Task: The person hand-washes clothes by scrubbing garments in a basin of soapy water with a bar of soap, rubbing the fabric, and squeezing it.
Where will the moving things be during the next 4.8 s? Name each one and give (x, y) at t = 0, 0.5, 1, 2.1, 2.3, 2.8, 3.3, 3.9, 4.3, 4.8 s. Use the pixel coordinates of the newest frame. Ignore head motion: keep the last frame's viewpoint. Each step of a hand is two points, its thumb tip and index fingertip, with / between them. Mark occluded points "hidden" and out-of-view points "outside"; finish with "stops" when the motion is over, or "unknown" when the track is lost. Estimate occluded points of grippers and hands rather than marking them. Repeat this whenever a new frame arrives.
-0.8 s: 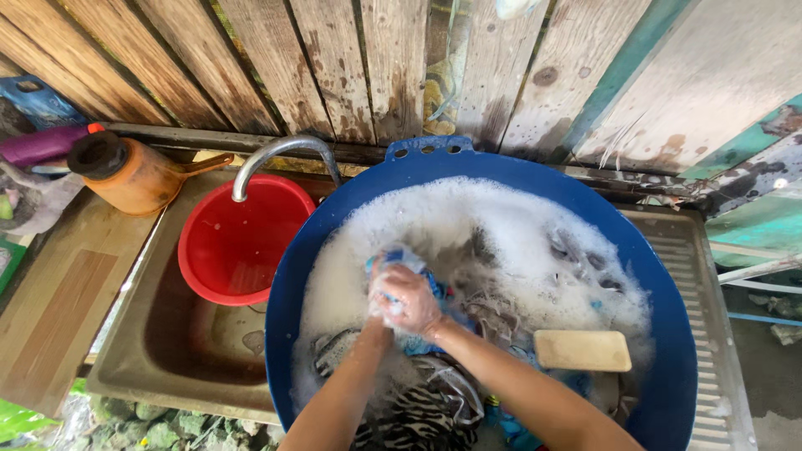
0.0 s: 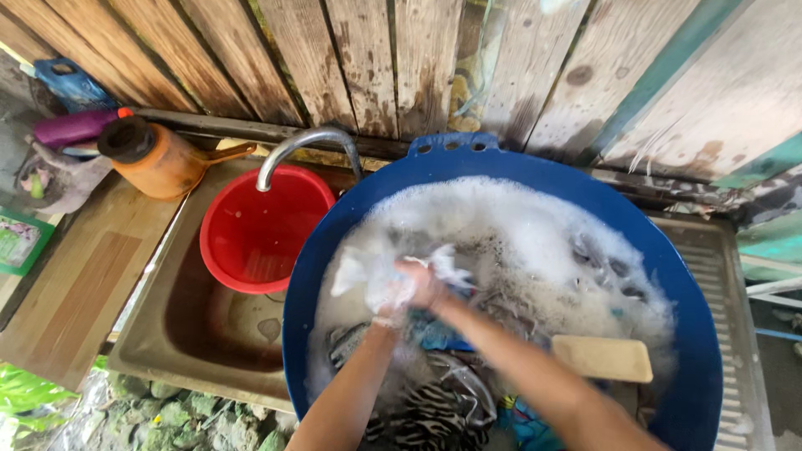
blue patterned garment: (432, 307) (408, 305) (426, 288) (429, 301) (430, 294) (435, 290) (429, 306) (430, 308) (439, 276) (423, 320)
left hand: (402, 270)/(412, 273) (398, 265)/(396, 260) (376, 248)/(391, 247) (389, 259)/(406, 266) (382, 248)/(392, 252) (403, 251)/(415, 254) (398, 265)/(411, 266) (398, 272)/(403, 264) (436, 269)/(408, 244) (424, 282)/(414, 263)
right hand: (387, 277)/(389, 268) (389, 287)/(388, 269) (421, 228)/(424, 226) (420, 242)/(419, 236) (426, 243)/(435, 243) (429, 224)/(435, 214) (396, 270)/(405, 277) (376, 287)/(379, 286) (458, 227)/(464, 211) (413, 268)/(416, 253)

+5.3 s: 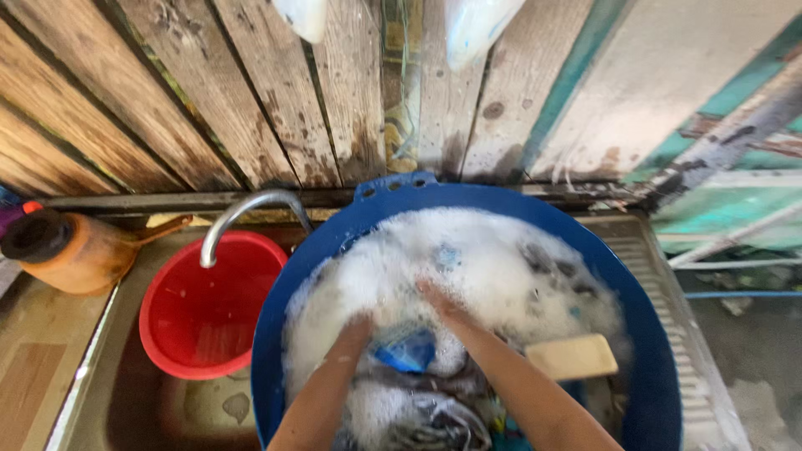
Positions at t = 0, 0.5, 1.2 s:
blue patterned garment: (406, 336) (423, 327) (445, 297)
left hand: (395, 312)/(391, 298) (395, 364)/(386, 292) (432, 279)/(421, 243)
right hand: (403, 292)/(405, 283) (438, 294)/(432, 287) (502, 311)/(432, 286)

